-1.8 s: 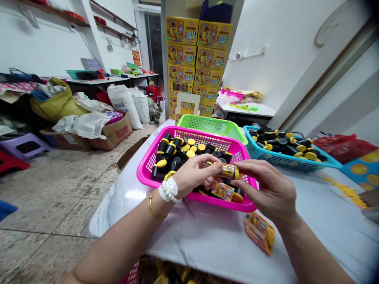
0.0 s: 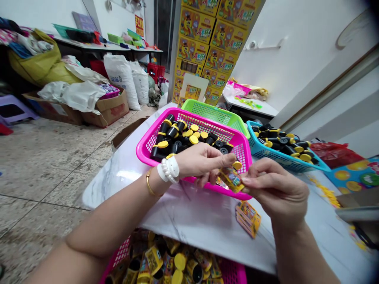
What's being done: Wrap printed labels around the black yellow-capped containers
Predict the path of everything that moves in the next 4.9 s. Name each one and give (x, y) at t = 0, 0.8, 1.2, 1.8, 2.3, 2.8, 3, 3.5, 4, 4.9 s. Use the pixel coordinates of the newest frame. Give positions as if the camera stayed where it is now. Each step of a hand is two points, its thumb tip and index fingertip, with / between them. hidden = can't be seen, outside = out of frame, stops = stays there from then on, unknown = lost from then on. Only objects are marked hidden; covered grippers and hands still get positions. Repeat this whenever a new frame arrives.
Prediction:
yellow printed label sleeve: hidden (225, 177) (232, 159) (238, 159) (229, 155) (223, 152) (226, 156) (228, 158) (234, 159) (226, 162)
black container with yellow cap: hidden hidden hidden hidden hidden (243, 160) (247, 158) (244, 162) (245, 164) (230, 164)
left hand: (244, 157)/(224, 173) (226, 167)/(215, 172) (233, 167)/(224, 165) (238, 159)/(232, 161) (232, 153)/(226, 158) (224, 151)/(222, 152) (224, 152)/(223, 154) (228, 153)/(225, 157) (237, 153)/(228, 147) (237, 167)/(230, 161)
right hand: (241, 188)/(244, 186) (225, 177)/(222, 177) (237, 159)/(234, 163) (243, 160)/(238, 168) (230, 172)/(229, 168) (246, 166)/(245, 155) (249, 163)/(248, 152) (240, 167)/(240, 152) (237, 172)/(244, 157) (226, 174)/(235, 157)

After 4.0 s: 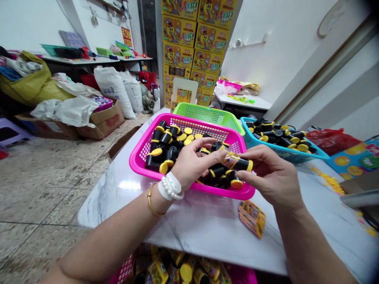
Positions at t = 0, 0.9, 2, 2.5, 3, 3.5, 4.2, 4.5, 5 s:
yellow printed label sleeve: (229, 160) (221, 164) (223, 158) (220, 167) (228, 172) (227, 178) (226, 177) outside hidden
black container with yellow cap: (240, 164) (225, 165) (227, 160) (223, 167) (229, 174) (228, 178) (227, 179) outside hidden
left hand: (230, 154)/(222, 148) (232, 168)/(226, 162) (233, 161)/(227, 162) (231, 171)/(233, 166) (238, 159)/(224, 168) (237, 155)/(220, 175) (239, 159)/(221, 183) (233, 150)/(223, 164) (235, 169)/(227, 172)
right hand: (233, 173)/(238, 157) (223, 176)/(229, 158) (225, 171)/(228, 156) (231, 164)/(223, 160) (234, 178)/(235, 170) (236, 181)/(232, 170) (232, 184)/(230, 179) outside (253, 207)/(250, 207)

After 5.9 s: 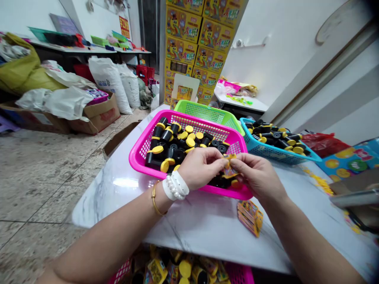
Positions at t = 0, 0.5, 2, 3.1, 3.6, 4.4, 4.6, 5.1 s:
yellow printed label sleeve: (229, 166) (236, 164) (221, 157) (226, 161) (227, 161) (226, 160) (227, 161) (232, 163)
black container with yellow cap: hidden hidden (217, 176) (241, 165) (244, 166) (243, 165) (242, 165) (244, 168)
left hand: (230, 162)/(225, 169) (235, 163)/(237, 163) (231, 156)/(223, 157) (234, 156)/(226, 162) (227, 155)/(224, 158) (221, 154)/(220, 156) (226, 155)/(223, 158) (228, 155)/(225, 162)
right hand: (231, 161)/(234, 170) (239, 161)/(235, 171) (242, 188)/(242, 171) (244, 169)/(242, 159) (245, 171)/(247, 156) (246, 169)/(249, 158) (244, 170)/(248, 159) (247, 174)/(254, 166)

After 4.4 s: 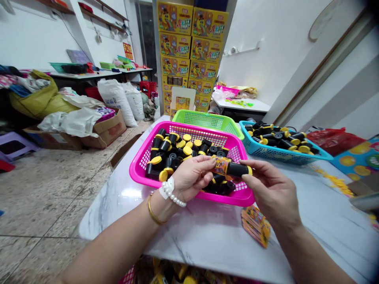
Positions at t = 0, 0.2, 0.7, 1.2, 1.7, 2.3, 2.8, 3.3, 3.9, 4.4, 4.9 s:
yellow printed label sleeve: (221, 166) (223, 167) (227, 168) (217, 172) (222, 173) (222, 173) (228, 178) (235, 184) outside hidden hidden
black container with yellow cap: (239, 170) (237, 170) (239, 173) (227, 176) (226, 175) (224, 174) (230, 179) (236, 185) outside hidden hidden
left hand: (216, 160)/(214, 163) (220, 161)/(217, 164) (221, 161)/(220, 168) (235, 180)/(226, 177) (234, 179)/(231, 174) (234, 182)/(229, 168) (234, 170)/(228, 179) (243, 172)/(225, 189) (240, 179)/(226, 187) (235, 180)/(228, 187) (237, 177)/(228, 185)
right hand: (241, 174)/(243, 162) (239, 175)/(242, 163) (240, 179)/(247, 170) (230, 185)/(231, 170) (229, 185)/(229, 169) (230, 182)/(231, 170) (230, 187)/(228, 170) (239, 188)/(237, 176) outside (264, 216)/(261, 216) (234, 176)/(236, 160)

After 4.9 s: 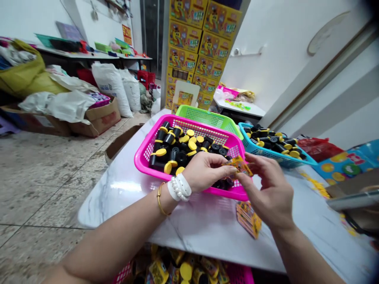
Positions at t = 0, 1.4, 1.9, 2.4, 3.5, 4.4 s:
yellow printed label sleeve: (242, 166) (219, 155) (217, 154) (219, 158) (227, 162) (228, 165)
black container with yellow cap: hidden hidden hidden (245, 158) (242, 167) (241, 169)
left hand: (243, 171)/(233, 179) (219, 153)/(221, 155) (219, 151)/(219, 153) (221, 152)/(220, 156) (227, 157)/(228, 161) (239, 173)/(237, 166)
right hand: (237, 172)/(241, 156) (224, 172)/(228, 170) (227, 170)/(226, 163) (240, 161)/(240, 150) (233, 168)/(239, 162) (238, 176)/(243, 162)

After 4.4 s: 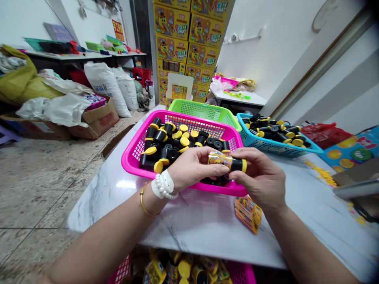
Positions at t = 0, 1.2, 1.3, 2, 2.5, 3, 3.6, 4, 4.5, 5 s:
yellow printed label sleeve: (220, 161) (217, 160) (216, 160) (213, 161) (222, 165) (221, 171) (252, 243) (228, 282) outside outside
black container with yellow cap: (234, 164) (220, 161) (219, 160) (216, 162) (223, 166) (222, 173) (253, 246) outside outside outside
left hand: (231, 169)/(230, 162) (228, 168)/(227, 161) (229, 167)/(227, 161) (226, 155)/(216, 161) (227, 149)/(215, 160) (231, 152)/(218, 171) (278, 228)/(250, 228) (250, 261)/(233, 270) (220, 275)/outside (205, 273)/outside
right hand: (230, 173)/(236, 157) (225, 171)/(226, 156) (225, 169)/(226, 155) (225, 168)/(226, 158) (227, 171)/(225, 151) (225, 176)/(229, 172) (254, 259)/(264, 256) outside outside outside

